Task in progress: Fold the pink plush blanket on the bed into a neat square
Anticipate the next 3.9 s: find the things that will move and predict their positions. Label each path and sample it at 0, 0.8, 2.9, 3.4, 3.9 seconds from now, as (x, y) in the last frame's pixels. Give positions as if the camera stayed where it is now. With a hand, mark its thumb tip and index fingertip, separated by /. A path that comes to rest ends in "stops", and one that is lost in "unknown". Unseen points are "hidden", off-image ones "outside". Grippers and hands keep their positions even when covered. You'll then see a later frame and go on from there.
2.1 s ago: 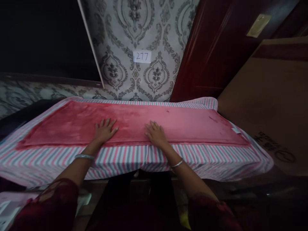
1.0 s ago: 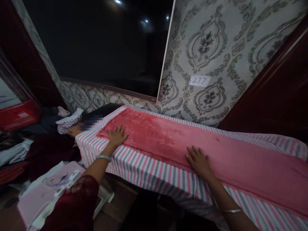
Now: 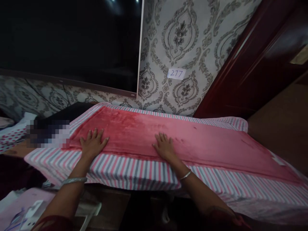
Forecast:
left hand: (107, 137)/(103, 129) (127, 128)/(125, 122) unknown
right hand: (154, 143)/(156, 135) (147, 132)/(150, 126) (223, 128)/(222, 124) (235, 130)/(235, 128) (202, 128)/(200, 124)

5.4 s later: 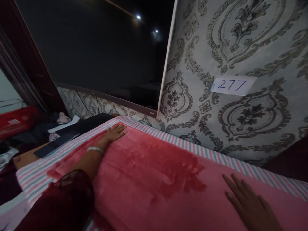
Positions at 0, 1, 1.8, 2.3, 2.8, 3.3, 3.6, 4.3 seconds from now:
pink plush blanket: (197, 196) (197, 196) (197, 196) (197, 196) (197, 196) (197, 196) (197, 196) (212, 218)
left hand: (126, 131)/(126, 126) (104, 151)/(107, 142) (118, 169)/(121, 154) (91, 172)/(92, 157) (82, 166)/(90, 153) (137, 203)/(143, 180) (96, 174)/(101, 159) (65, 167)/(65, 160)
right hand: (228, 197)/(223, 179) (225, 197)/(221, 175) (226, 194)/(223, 178) outside/(190, 204) outside/(192, 205) outside outside outside

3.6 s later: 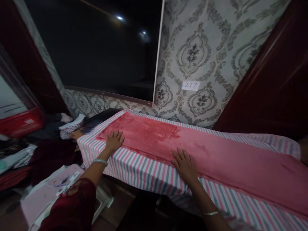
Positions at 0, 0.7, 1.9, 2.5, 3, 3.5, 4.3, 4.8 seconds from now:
pink plush blanket: (187, 148) (177, 148) (178, 147) (181, 147) (188, 149) (199, 151) (194, 151) (197, 151)
left hand: (123, 138)/(122, 132) (104, 136)/(101, 134) (102, 135)/(99, 136) (103, 133)/(101, 134) (144, 123)/(146, 121) (159, 152)/(163, 144) (157, 150)/(163, 145) (164, 156)/(171, 152)
right hand: (174, 161)/(173, 152) (175, 162)/(173, 153) (175, 163)/(173, 154) (174, 162)/(173, 153) (173, 160)/(172, 151) (177, 148)/(176, 142) (169, 122)/(173, 120) (175, 127)/(178, 123)

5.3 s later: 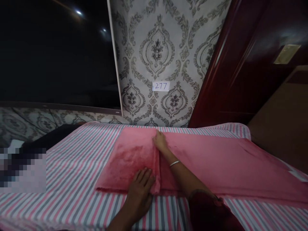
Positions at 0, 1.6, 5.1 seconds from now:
pink plush blanket: (180, 160) (177, 164) (165, 154)
left hand: (149, 192)/(157, 179) (133, 132)/(131, 129) (167, 163)/(168, 152)
right hand: (153, 137)/(156, 130) (153, 129)/(155, 125) (302, 164)/(297, 165)

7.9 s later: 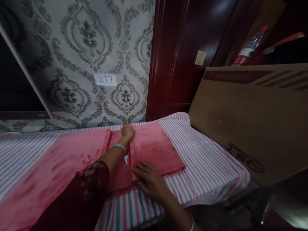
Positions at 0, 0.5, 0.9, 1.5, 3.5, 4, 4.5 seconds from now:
left hand: (134, 129)/(130, 121) (143, 136)/(140, 130) (143, 135)/(140, 129) (149, 147)/(144, 136) (156, 177)/(149, 155) (153, 180)/(148, 160) (144, 187)/(141, 170)
right hand: (141, 176)/(134, 166) (135, 174)/(133, 157) (135, 175)/(133, 156) (155, 140)/(154, 133) unknown

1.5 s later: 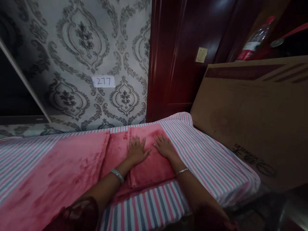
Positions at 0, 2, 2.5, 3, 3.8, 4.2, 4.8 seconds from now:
left hand: (149, 151)/(144, 139) (157, 183)/(149, 159) (153, 187)/(148, 164) (143, 195)/(140, 175) (121, 215)/(127, 194) (119, 215)/(127, 199) (116, 213)/(125, 201)

